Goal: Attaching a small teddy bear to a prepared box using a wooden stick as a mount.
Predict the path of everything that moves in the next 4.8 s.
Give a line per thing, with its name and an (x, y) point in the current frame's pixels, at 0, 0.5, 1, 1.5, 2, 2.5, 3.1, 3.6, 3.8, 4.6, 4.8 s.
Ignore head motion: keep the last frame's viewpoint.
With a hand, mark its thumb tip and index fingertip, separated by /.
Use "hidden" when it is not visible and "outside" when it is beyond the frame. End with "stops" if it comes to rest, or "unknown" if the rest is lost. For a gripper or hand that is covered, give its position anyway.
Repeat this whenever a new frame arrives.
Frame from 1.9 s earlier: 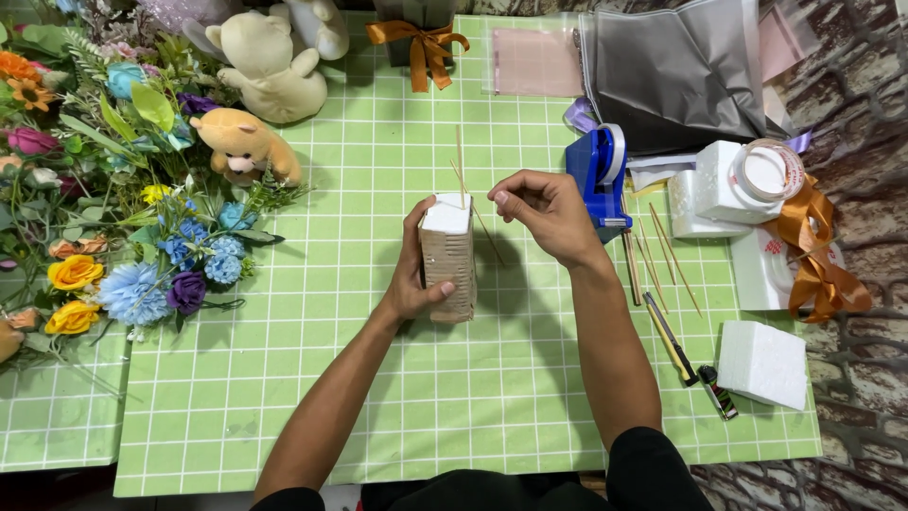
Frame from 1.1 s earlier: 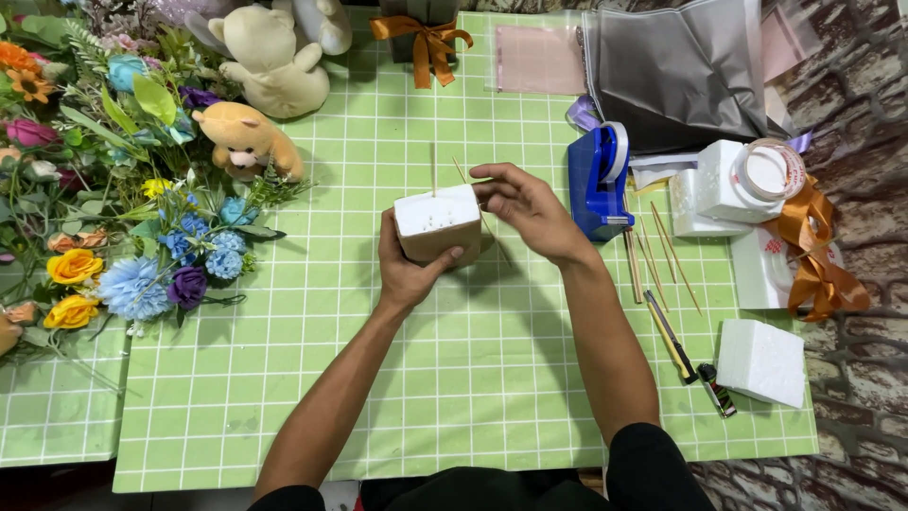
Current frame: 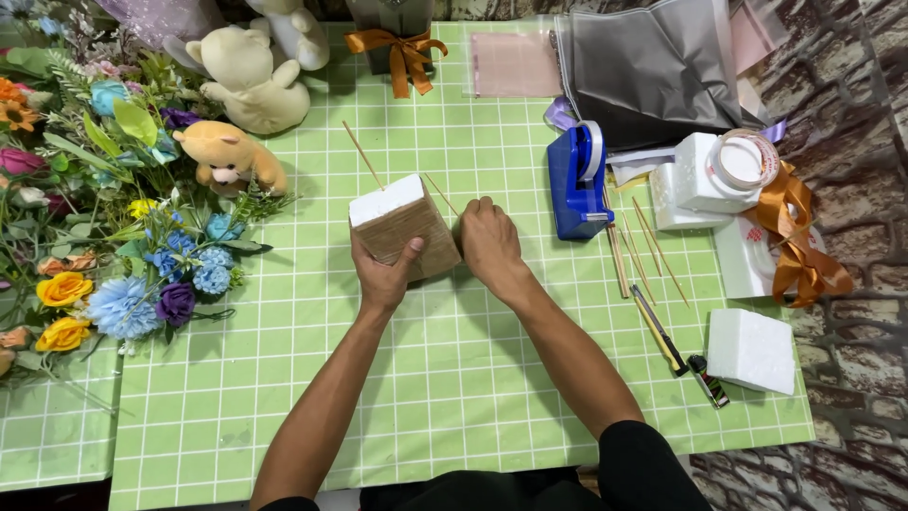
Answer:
brown paper-wrapped foam box: (403, 230) (402, 230) (404, 231) (423, 225) (428, 209) (429, 207) (432, 228) (454, 226) (450, 226) (435, 228) (437, 230)
small orange teddy bear: (228, 156) (228, 156) (228, 156) (228, 156) (235, 155) (219, 116) (431, 180) (451, 171) (443, 170) (432, 168) (433, 167)
thin wooden stick: (363, 155) (365, 156) (369, 156) (400, 179) (428, 158) (427, 156) hidden hidden hidden hidden hidden
thin wooden stick: (444, 197) (466, 193) (650, 229) hidden hidden hidden hidden hidden hidden hidden hidden
left hand: (422, 243)/(376, 207) (421, 243)/(377, 207) (422, 246)/(378, 209) (444, 253)/(399, 209) (193, 157)/(196, 122) (210, 127)/(172, 94) (430, 195)/(400, 136) (444, 200)/(417, 134) (431, 200)/(410, 142) (415, 197)/(417, 168) (412, 197)/(416, 169)
right hand: (480, 229)/(476, 223) (490, 215)/(487, 204) (645, 197)/(656, 173) (443, 260)/(433, 183) (433, 243)/(439, 195) (437, 242)/(437, 185) (440, 245)/(443, 201) (441, 241)/(441, 202) (443, 241)/(443, 201) stops

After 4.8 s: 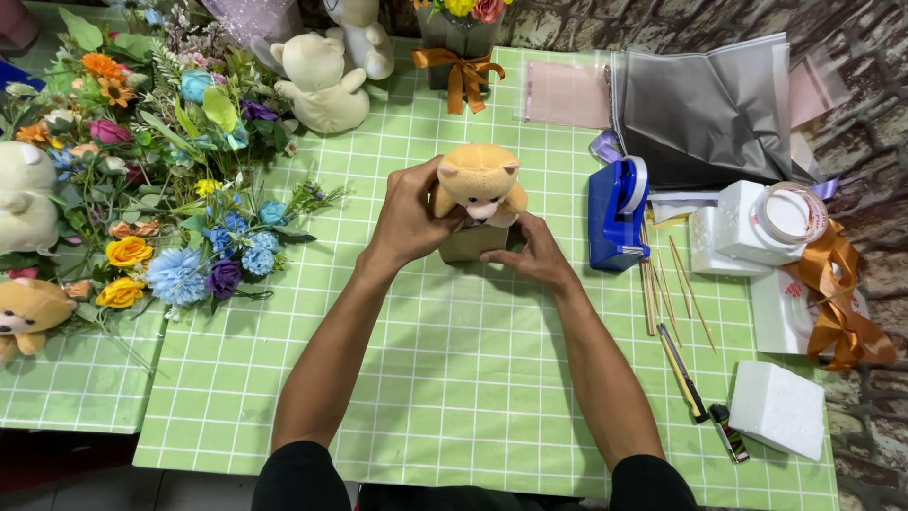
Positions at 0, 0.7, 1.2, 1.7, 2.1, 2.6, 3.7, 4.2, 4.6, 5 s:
small orange teddy bear: (480, 183) (477, 185) (479, 186) (481, 185) (480, 183) (481, 184) (455, 190) stops
left hand: (459, 209)/(468, 183) (458, 204)/(459, 196) (461, 208)/(465, 197) (467, 207)/(469, 190) (464, 207)/(465, 198) (458, 205)/(464, 198) (435, 210)/(444, 206) stops
right hand: (482, 258)/(483, 216) (483, 264)/(491, 193) (491, 214)/(501, 172) (493, 211)/(500, 174) (499, 207)/(502, 184) (479, 254)/(496, 180) (686, 287)/(681, 281) (683, 283)/(682, 289) (685, 271)/(694, 248) (700, 287)/(705, 265)

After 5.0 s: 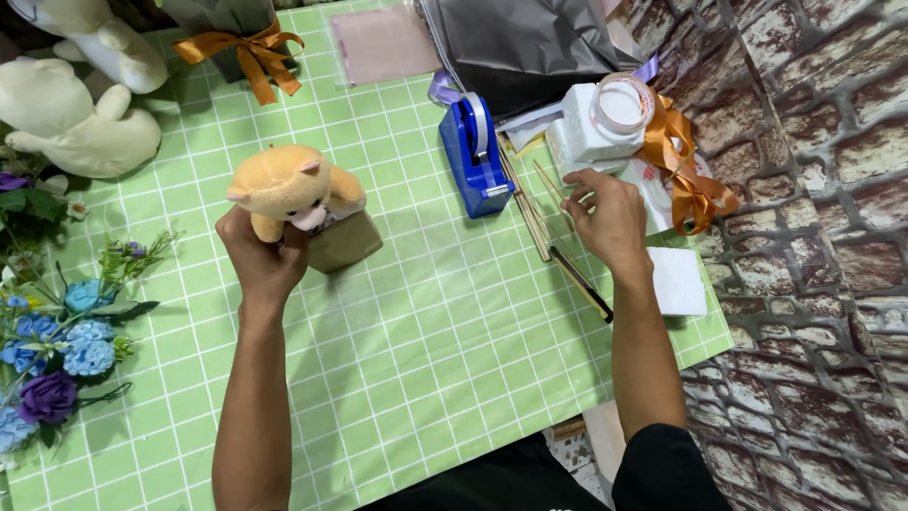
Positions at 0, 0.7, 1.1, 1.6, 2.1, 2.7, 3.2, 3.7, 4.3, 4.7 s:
brown paper-wrapped foam box: (342, 238) (343, 239) (340, 243) (332, 250) (311, 262) stops
thin wooden stick: (556, 189) (565, 207) (572, 223) (381, 207) (331, 215) (331, 210) (322, 206) hidden hidden hidden
left hand: (274, 228)/(283, 220) (274, 230)/(284, 221) (276, 231)/(284, 221) (290, 217)/(289, 216) (294, 214)/(280, 209) (294, 214)/(280, 205) (293, 217)/(281, 209) (294, 213)/(286, 212) stops
right hand: (568, 205)/(564, 183) (559, 220)/(559, 220) (550, 216)/(540, 209) (368, 217)/(380, 188) (324, 214)/(332, 210) (320, 211)/(323, 215) (321, 208)/(324, 221) (298, 193)/(312, 209) (304, 197)/(295, 205) (309, 206)/(300, 209)

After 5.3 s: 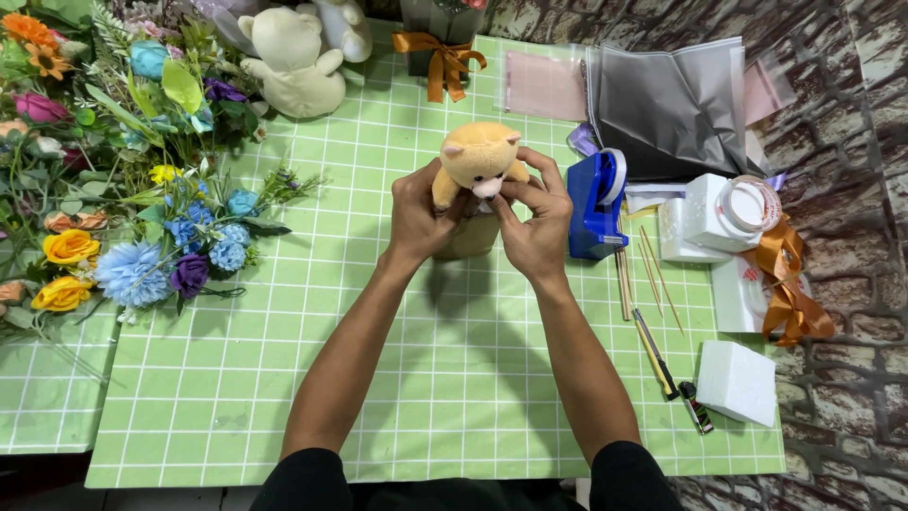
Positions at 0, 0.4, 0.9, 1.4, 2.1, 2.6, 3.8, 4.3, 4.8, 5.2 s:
brown paper-wrapped foam box: (467, 236) (467, 236) (471, 232) (488, 253) (498, 260) (472, 241) (464, 241) (479, 245) (488, 260) (492, 267)
small orange teddy bear: (478, 163) (480, 164) (462, 137) (480, 144) (512, 163) (449, 144) (430, 157) (465, 164) (502, 176) (506, 177)
thin wooden stick: hidden hidden hidden hidden hidden hidden (739, 288) (666, 249) (537, 223) (534, 213)
left hand: (470, 186)/(465, 189) (469, 188)/(466, 188) (466, 172)/(455, 171) (481, 178)/(465, 184) (516, 199)/(488, 201) (473, 226)/(449, 177) (462, 236)/(439, 180) (476, 231)/(460, 190) (496, 241)/(472, 172) (502, 252)/(475, 172)
right hand: (490, 184)/(485, 183) (489, 188)/(488, 185) (538, 208)/(541, 198) (542, 248)/(550, 219) (510, 257)/(522, 208) (672, 263)/(670, 251) (737, 295)/(737, 284) (653, 256)/(655, 249) (520, 225)/(529, 219) (523, 214)/(527, 215)

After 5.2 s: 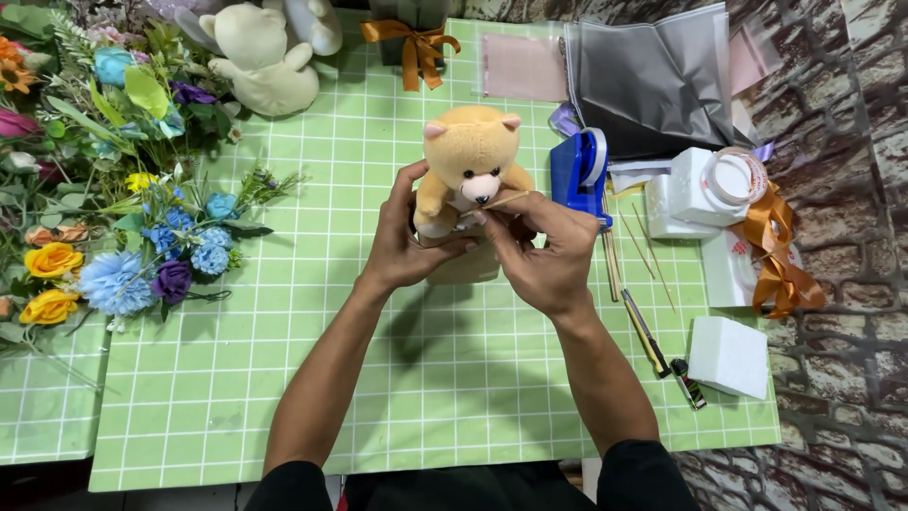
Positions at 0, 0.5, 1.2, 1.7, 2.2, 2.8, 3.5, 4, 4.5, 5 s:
small orange teddy bear: (471, 166) (474, 162) (483, 153) (475, 145) (475, 145) (470, 143) (469, 143) (465, 143) (468, 146) (431, 124)
thin wooden stick: (492, 203) (483, 200) (473, 179) (465, 171) (466, 168) (463, 169) (461, 188) hidden hidden hidden
left hand: (473, 243)/(438, 163) (478, 245)/(443, 166) (489, 242)/(458, 190) (491, 235)/(459, 190) (495, 241)/(463, 196) (491, 238)/(461, 195) (485, 234)/(455, 194) (484, 236)/(456, 179) (482, 239)/(458, 172) (460, 216)/(433, 170)
right hand: (481, 205)/(484, 205) (473, 202)/(477, 211) (477, 191)/(471, 192) (462, 181)/(476, 168) (466, 184)/(455, 131) (466, 177)/(457, 135) (478, 179)/(452, 166) (526, 158)/(535, 124) (517, 190)/(513, 139) (462, 271)/(478, 231)

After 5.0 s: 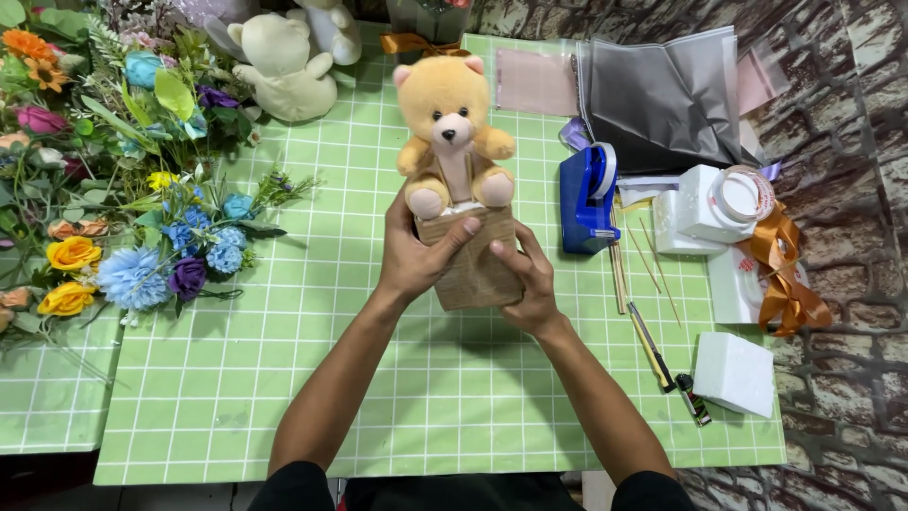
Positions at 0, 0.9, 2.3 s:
brown paper-wrapped foam box: (471, 257) (474, 256) (415, 202)
small orange teddy bear: (450, 136) (480, 147) (406, 143)
left hand: (476, 226)/(450, 181) (495, 243)/(462, 184) (434, 227)/(359, 161)
right hand: (474, 279)/(492, 241) (478, 316)/(531, 224) (534, 257)/(525, 267)

